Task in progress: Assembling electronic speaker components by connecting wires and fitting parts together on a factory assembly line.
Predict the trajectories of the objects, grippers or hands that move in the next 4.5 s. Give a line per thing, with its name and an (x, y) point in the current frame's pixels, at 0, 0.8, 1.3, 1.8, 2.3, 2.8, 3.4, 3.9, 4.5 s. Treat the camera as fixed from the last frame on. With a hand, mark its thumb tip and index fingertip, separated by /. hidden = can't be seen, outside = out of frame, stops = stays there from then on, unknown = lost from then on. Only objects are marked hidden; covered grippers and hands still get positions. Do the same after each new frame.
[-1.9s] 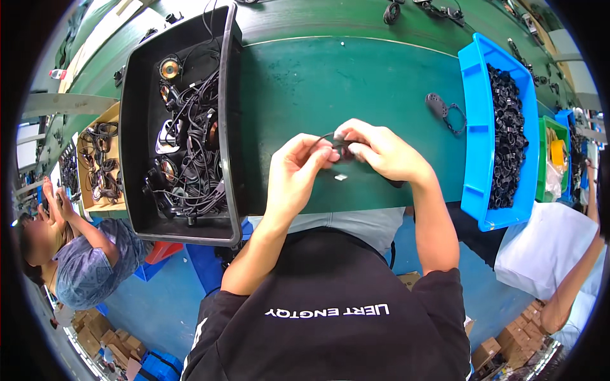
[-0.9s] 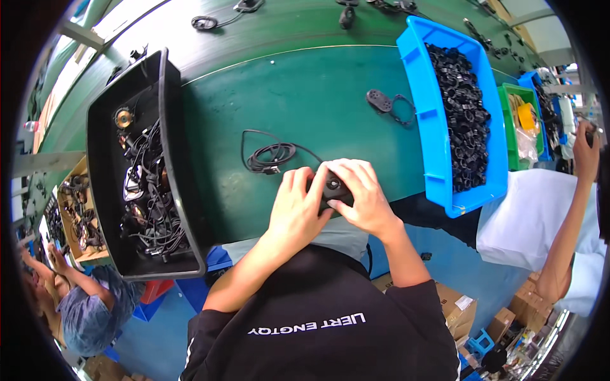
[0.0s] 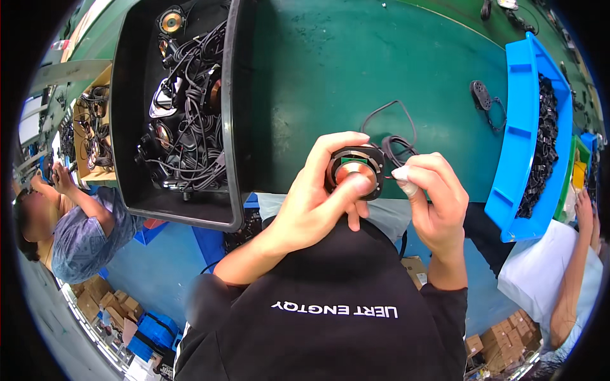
black square housing with copper coil and attached USB cable: (356, 173) (357, 188) (354, 193) (358, 203) (357, 209) (361, 213) (354, 220) (353, 213) (352, 218)
left hand: (359, 172)/(356, 143) (366, 191)/(363, 156) (367, 198)/(367, 167) (369, 210)/(369, 177) (367, 215)/(367, 180) (371, 227)/(375, 188) (364, 234)/(367, 190) (362, 229)/(365, 188) (364, 236)/(363, 190)
right hand: (397, 184)/(397, 175) (396, 197)/(396, 192) (394, 205)/(394, 201) (391, 214)/(393, 212) (390, 222)/(391, 220) (389, 229)/(394, 226) (385, 230)/(389, 228) (386, 222)/(388, 220) (388, 229)/(388, 229)

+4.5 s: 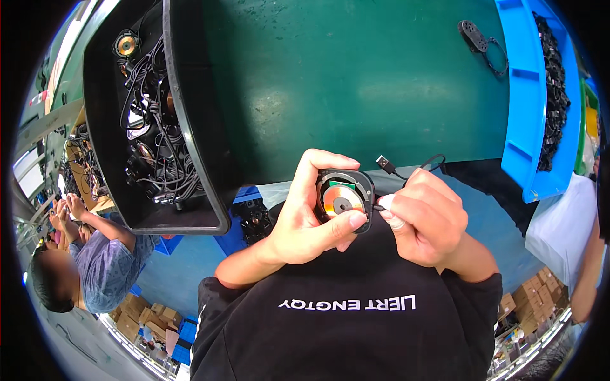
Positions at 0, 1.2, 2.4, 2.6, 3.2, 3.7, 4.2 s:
black square housing with copper coil and attached USB cable: (344, 199) (333, 208) (332, 210) (334, 211) (336, 209) stops
left hand: (361, 217)/(351, 165) (350, 227)/(338, 167) (349, 234)/(337, 175) (351, 234)/(341, 176) (354, 230)/(340, 175) (356, 225)/(337, 171) (355, 224)/(344, 174)
right hand: (389, 205)/(387, 206) (383, 210)/(383, 206) (379, 216)/(381, 216) (381, 217)/(384, 219) (373, 212)/(372, 209) (374, 206)/(378, 207) (378, 212)/(383, 210)

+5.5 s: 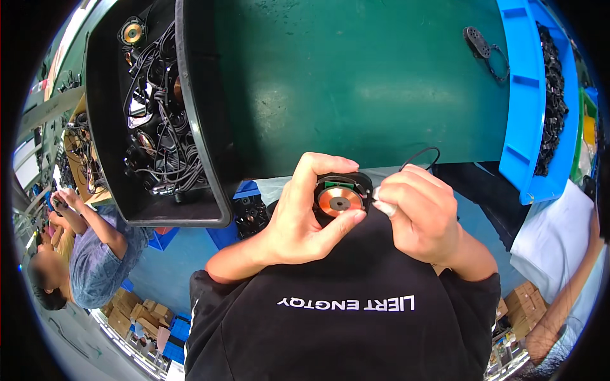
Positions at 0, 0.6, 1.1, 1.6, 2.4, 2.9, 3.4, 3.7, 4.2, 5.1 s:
black square housing with copper coil and attached USB cable: (342, 197) (336, 190) (343, 202) (341, 203) (330, 187) (313, 105) (274, 76) (352, 99) (379, 137) (345, 118)
small black plastic ring nut: hidden hidden hidden hidden hidden hidden hidden (509, 148) (399, 145) (364, 127)
left hand: (355, 213)/(349, 164) (353, 213)/(340, 156) (355, 216)/(350, 166) (352, 221)/(347, 171) (347, 198)/(326, 142) (323, 109)/(285, 64) (316, 120)/(247, 39) (338, 110)/(337, 54) (370, 157)/(380, 95) (337, 134)/(338, 71)
right hand: (380, 203)/(380, 199) (387, 196)/(386, 194) (381, 207)/(381, 206) (382, 210)/(383, 210) (390, 191)/(387, 192) (538, 113)/(540, 99) (548, 100)/(551, 84) (486, 157)/(509, 138) (393, 166)/(401, 147) (403, 174)/(419, 108)

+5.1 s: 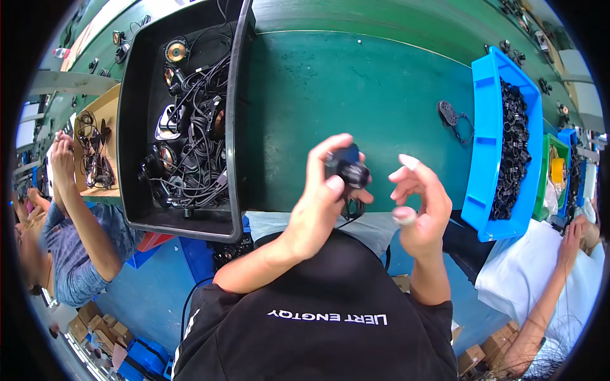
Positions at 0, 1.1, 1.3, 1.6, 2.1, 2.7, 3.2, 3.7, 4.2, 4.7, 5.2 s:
black square housing with copper coil and attached USB cable: (345, 169) (306, 142) (339, 147) (343, 169) (357, 187) (361, 190) (364, 175) (365, 184) (363, 213) (360, 205) (362, 212)
left hand: (340, 178)/(344, 135) (348, 166)/(343, 123) (343, 161)/(348, 127) (345, 169)/(360, 149) (365, 203)/(375, 187) (359, 201)/(372, 188) (358, 196)/(373, 174) (360, 200)/(366, 183) (359, 225)/(366, 215) (356, 213)/(363, 208) (355, 214)/(363, 209)
right hand: (381, 211)/(396, 166) (372, 231)/(363, 223) (383, 243)/(377, 232) (398, 205)/(390, 191) (391, 192)/(383, 187) (395, 188)/(378, 172) (376, 192)/(385, 159) (375, 199)/(389, 159) (379, 218)/(366, 209) (381, 223)/(367, 211) (371, 215)/(365, 201)

